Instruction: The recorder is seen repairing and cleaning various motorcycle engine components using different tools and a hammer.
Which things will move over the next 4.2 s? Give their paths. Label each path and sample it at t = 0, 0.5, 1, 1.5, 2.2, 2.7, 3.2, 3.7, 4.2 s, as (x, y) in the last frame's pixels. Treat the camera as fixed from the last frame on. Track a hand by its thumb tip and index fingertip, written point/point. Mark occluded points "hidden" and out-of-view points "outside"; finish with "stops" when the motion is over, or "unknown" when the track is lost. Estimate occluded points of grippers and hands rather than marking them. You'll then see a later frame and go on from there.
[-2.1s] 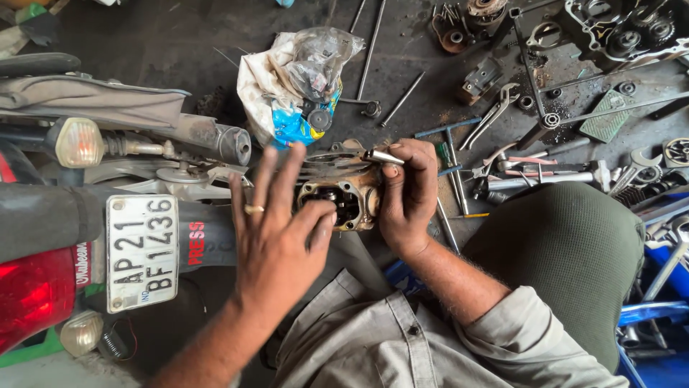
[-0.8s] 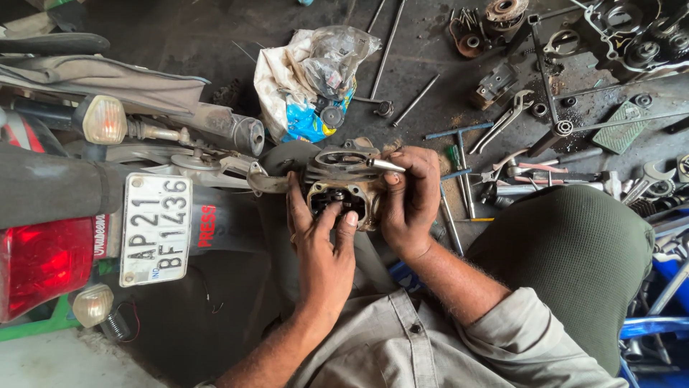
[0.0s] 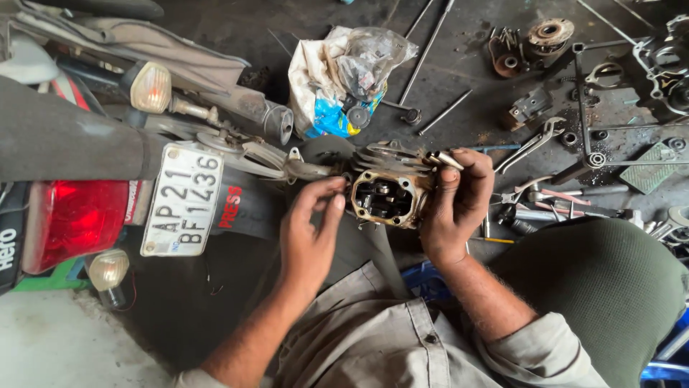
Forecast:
short steel rocker shaft pins: (448, 161) (448, 156) (444, 155) (450, 156) (450, 153) (454, 155) (446, 160) (435, 168) (447, 165)
left hand: (342, 198)/(330, 173) (343, 187)/(343, 176) (338, 186)/(336, 177) (347, 188)/(344, 175) (349, 186)/(347, 173) (355, 184)/(348, 175) (377, 198)/(379, 188) (376, 194)/(377, 189) (375, 209)/(383, 190)

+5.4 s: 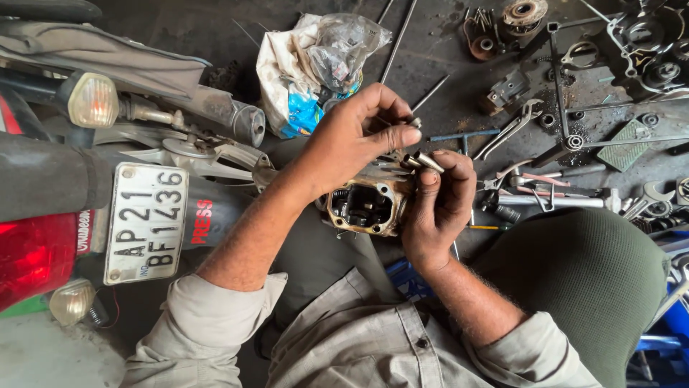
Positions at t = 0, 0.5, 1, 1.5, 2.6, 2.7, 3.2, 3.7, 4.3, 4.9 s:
motorcycle cylinder head: (364, 196) (372, 192) (382, 190) (384, 194) (384, 196) (384, 197) (385, 197) (375, 195) (370, 190) (382, 182)
short steel rocker shaft pins: (427, 162) (434, 155) (444, 156) (452, 155) (451, 152) (452, 155) (444, 144) (437, 144) (438, 145) (466, 136)
small metal rocker arm: (407, 123) (416, 138) (428, 135) (435, 141) (435, 142) (439, 143) (446, 154) (432, 155) (438, 158) (457, 144)
left hand: (415, 133)/(405, 120) (405, 152)/(407, 135) (415, 152)/(407, 135) (430, 158)/(417, 139) (426, 143)/(436, 127) (429, 142)/(437, 128) (433, 155)/(445, 127) (401, 151)/(405, 115) (362, 241)/(376, 143) (368, 226)/(373, 133)
right hand: (430, 171)/(435, 161) (434, 166)/(443, 156) (437, 164)/(451, 161) (445, 159)/(457, 162) (463, 162)/(457, 138) (455, 163)/(455, 133) (446, 158)/(448, 135) (432, 156)/(437, 140) (438, 156)/(437, 146) (474, 146)/(462, 144)

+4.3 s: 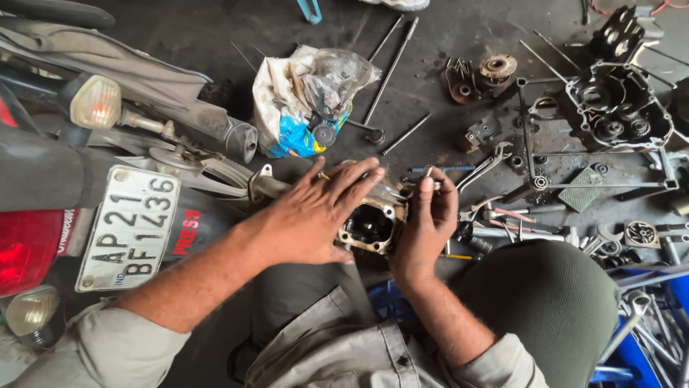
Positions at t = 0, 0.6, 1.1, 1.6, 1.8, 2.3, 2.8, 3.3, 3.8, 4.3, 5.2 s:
motorcycle cylinder head: (364, 210) (376, 204) (406, 98) (390, 67) (372, 65) (357, 64) (380, 71) (375, 75) (355, 82) (376, 56) (417, 92)
short steel rocker shaft pins: (428, 174) (453, 167) (577, 161) (575, 164) (561, 160) (541, 162) (517, 143) (502, 130) (491, 122) hidden hidden
small metal rocker arm: (428, 185) (446, 174) (562, 167) (563, 169) (550, 167) hidden hidden hidden (488, 123) hidden hidden
left hand: (352, 260)/(374, 166) (359, 245)/(370, 157) (409, 139)/(362, 87) (390, 113)/(341, 42) (383, 110)/(331, 64) (358, 88)/(335, 73) (384, 104)/(340, 72) (378, 104)/(334, 74) (357, 101)/(330, 81) (375, 77)/(353, 63) (425, 140)/(372, 86)
right hand: (428, 183)/(428, 174) (461, 177)/(450, 175) (587, 164)/(573, 167) (584, 167)/(572, 170) (572, 164)/(557, 167) (549, 167)/(542, 167) (483, 170)/(485, 167) (481, 132)/(486, 130) (485, 123)/(492, 116) (485, 70)/(496, 62) (480, 114)/(487, 98)

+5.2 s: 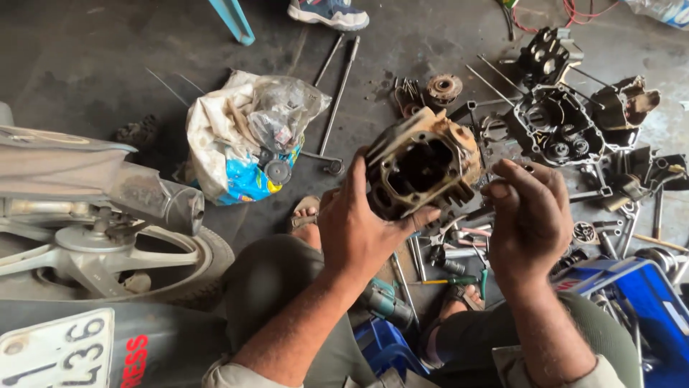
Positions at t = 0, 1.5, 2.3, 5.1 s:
motorcycle cylinder head: (422, 164) (424, 173) (390, 157) (316, 187)
left hand: (436, 217)/(362, 152) (434, 221)/(367, 151) (366, 196)/(374, 175) (288, 263)/(273, 224)
right hand: (493, 184)/(502, 168) (506, 189)/(505, 169) (439, 206)/(442, 189) (445, 222)/(459, 215)

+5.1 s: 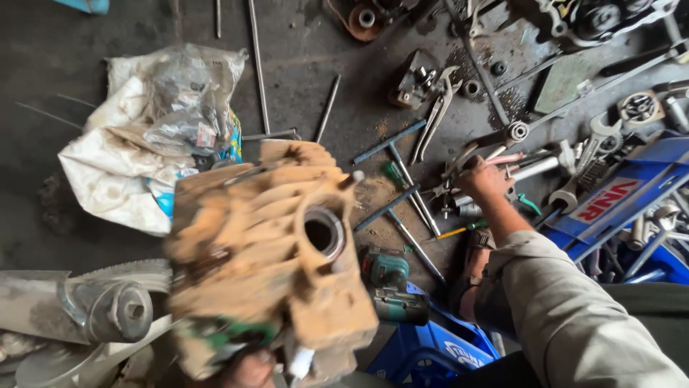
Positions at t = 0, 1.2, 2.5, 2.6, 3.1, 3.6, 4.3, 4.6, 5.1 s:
motorcycle cylinder head: (269, 259) outside outside outside outside outside (335, 213) (328, 169) (334, 143)
ratchet wrench with socket and dark grip: (497, 164) (592, 330) outside outside outside outside (448, 216) (415, 187) (398, 150)
left hand: outside/(229, 338) outside outside outside outside outside (343, 251)/(299, 187) (337, 194)/(298, 142) (342, 165)/(305, 132)
right hand: (459, 176)/(474, 160) (628, 349)/(667, 315) outside outside outside/(448, 363) outside/(449, 378) (402, 195)/(414, 147) (407, 185)/(402, 142) (388, 155)/(387, 125)

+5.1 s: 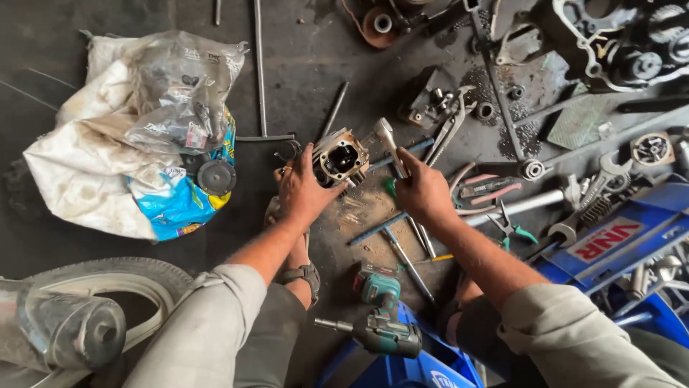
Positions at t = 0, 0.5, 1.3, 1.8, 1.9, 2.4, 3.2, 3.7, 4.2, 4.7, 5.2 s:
ratchet wrench with socket and dark grip: (409, 181) (403, 182) (407, 189) (404, 189) (403, 187) (395, 186) (393, 184) (388, 181) (377, 189) (387, 179) (379, 182)
left hand: (345, 184)/(309, 144) (345, 182)/(312, 145) (349, 199)/(310, 152) (351, 201)/(316, 169) (350, 202)/(315, 176) (350, 207)/(311, 175) (356, 194)/(310, 164) (374, 163)/(365, 119) (370, 147)/(381, 124) (370, 152)/(390, 134) (359, 145)/(378, 132)
right hand: (398, 185)/(401, 151) (387, 185)/(395, 151) (401, 195)/(397, 157) (394, 191)/(391, 156) (397, 194)/(393, 159) (381, 193)/(380, 160) (385, 187)/(379, 152) (381, 185)/(378, 152) (362, 195)/(363, 153) (376, 195)/(394, 155) (363, 194)/(369, 154)

